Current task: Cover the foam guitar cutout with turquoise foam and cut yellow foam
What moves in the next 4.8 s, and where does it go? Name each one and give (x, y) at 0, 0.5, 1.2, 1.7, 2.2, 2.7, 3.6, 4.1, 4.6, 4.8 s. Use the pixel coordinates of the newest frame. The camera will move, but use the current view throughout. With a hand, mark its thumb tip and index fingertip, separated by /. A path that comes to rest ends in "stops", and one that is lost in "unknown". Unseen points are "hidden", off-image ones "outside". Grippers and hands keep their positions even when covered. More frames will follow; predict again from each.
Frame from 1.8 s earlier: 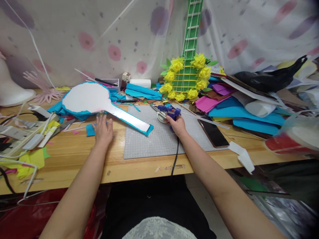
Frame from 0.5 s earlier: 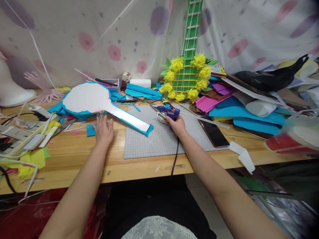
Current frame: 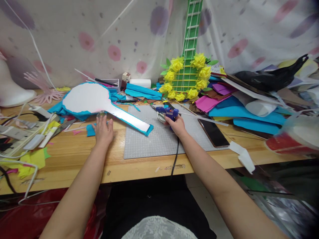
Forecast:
blue hot glue gun: (169, 112) (168, 113) (168, 113) (168, 113) (168, 114) (167, 124) (163, 124) stops
left hand: (111, 120)/(107, 115) (111, 120)/(106, 115) (110, 122)/(99, 111) (110, 124)/(99, 112) (130, 129)/(127, 114) (137, 132)/(139, 123) (131, 130)/(139, 123) stops
right hand: (165, 116)/(166, 115) (164, 117)/(166, 118) (164, 118)/(164, 114) (164, 118)/(165, 112) (163, 119)/(163, 118) (165, 131)/(165, 131) (160, 132)/(160, 130) (159, 132)/(162, 132) (160, 130)/(162, 130) (160, 130)/(161, 128)

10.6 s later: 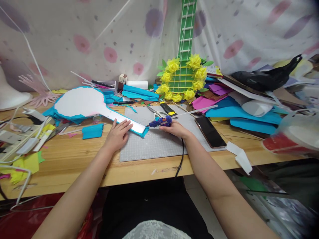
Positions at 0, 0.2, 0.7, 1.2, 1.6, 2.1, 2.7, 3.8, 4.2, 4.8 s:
white foam guitar cutout with turquoise edges: (91, 106) (91, 105) (86, 105) (83, 105) (83, 105) (84, 104) (85, 105) (86, 103) stops
blue hot glue gun: (163, 122) (164, 121) (189, 110) (187, 112) stops
left hand: (126, 132)/(134, 126) (126, 132)/(134, 126) (121, 131)/(128, 125) (120, 131)/(126, 121) (121, 131)/(126, 119) (125, 132)/(134, 122) (129, 131)/(136, 123) (132, 129)/(139, 120) (135, 126)/(140, 117) (135, 126)/(140, 116)
right hand: (158, 128)/(158, 126) (160, 127)/(161, 127) (182, 111)/(186, 112) (183, 120)/(191, 118) (148, 122)/(148, 123) (140, 126)/(138, 126) (142, 122)/(140, 120) (142, 120)/(141, 122) (145, 120)/(142, 118) (143, 119)/(143, 121)

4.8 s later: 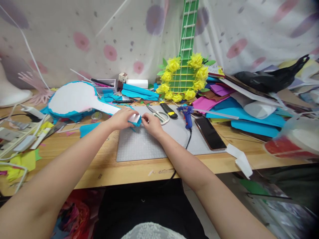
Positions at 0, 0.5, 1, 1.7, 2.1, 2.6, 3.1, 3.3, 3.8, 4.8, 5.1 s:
white foam guitar cutout with turquoise edges: (85, 101) (85, 103) (81, 97) (133, 75) (131, 72) (127, 57) (114, 45) (108, 44) (102, 44) (102, 43) (104, 44)
left hand: (134, 125)/(138, 115) (132, 126)/(138, 118) (136, 124)/(140, 125) (140, 127)/(148, 129) (132, 123)/(131, 120) (132, 131)/(132, 127) (122, 122)/(124, 118) (122, 122)/(122, 119) (121, 125)/(120, 124) stops
right hand: (142, 119)/(141, 121) (145, 121)/(143, 117) (141, 122)/(141, 118) (143, 113)/(144, 113) (139, 114)/(139, 114) (137, 112)/(138, 111) (126, 101)/(128, 101) (124, 101)/(125, 100) (121, 102)/(124, 102) stops

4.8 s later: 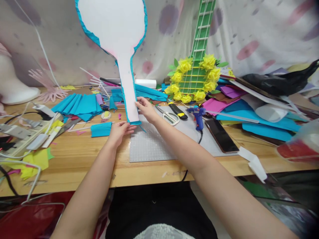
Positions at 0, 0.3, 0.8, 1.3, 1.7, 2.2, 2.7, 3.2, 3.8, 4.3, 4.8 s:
white foam guitar cutout with turquoise edges: (120, 41) (122, 42) (119, 41) (105, 60) (97, 68) (79, 90) (99, 90) stops
left hand: (132, 123)/(129, 124) (132, 123)/(130, 123) (132, 123)/(131, 125) (126, 117)/(129, 118) (130, 119)/(129, 116) (123, 115)/(121, 117) (128, 117)/(126, 118) stops
right hand: (133, 101)/(135, 101) (134, 100)/(136, 101) (133, 101)/(135, 101) (132, 109)/(132, 108) (131, 110)/(128, 110) (143, 114)/(140, 116) (139, 116)/(143, 118) (139, 115)/(142, 119) (139, 119)/(143, 121) (137, 124)/(142, 121) (138, 125)/(143, 123)

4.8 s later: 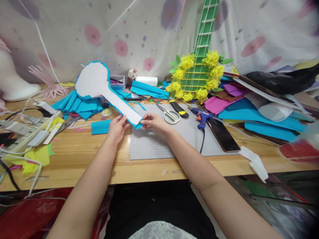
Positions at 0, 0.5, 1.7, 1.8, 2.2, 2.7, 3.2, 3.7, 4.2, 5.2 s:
white foam guitar cutout with turquoise edges: (101, 87) (98, 85) (155, 38) (157, 41) (150, 40) (143, 40) (144, 39) (137, 40) (88, 55) (56, 64)
left hand: (129, 114)/(127, 116) (131, 116)/(129, 118) (144, 123)/(143, 120) (144, 124)/(143, 121) (143, 125)/(142, 123) (145, 126)/(141, 126) (143, 127)/(141, 124) (144, 128)/(140, 129) (133, 119)/(130, 117) (140, 101)/(135, 102)
right hand: (138, 122)/(143, 121) (140, 125)/(141, 123) (150, 106)/(152, 104) (151, 106)/(153, 105) (149, 108)/(151, 106) (147, 109)/(149, 107) (147, 110)/(150, 107) (146, 110)/(148, 108) (137, 119)/(138, 116) (149, 113)/(149, 109)

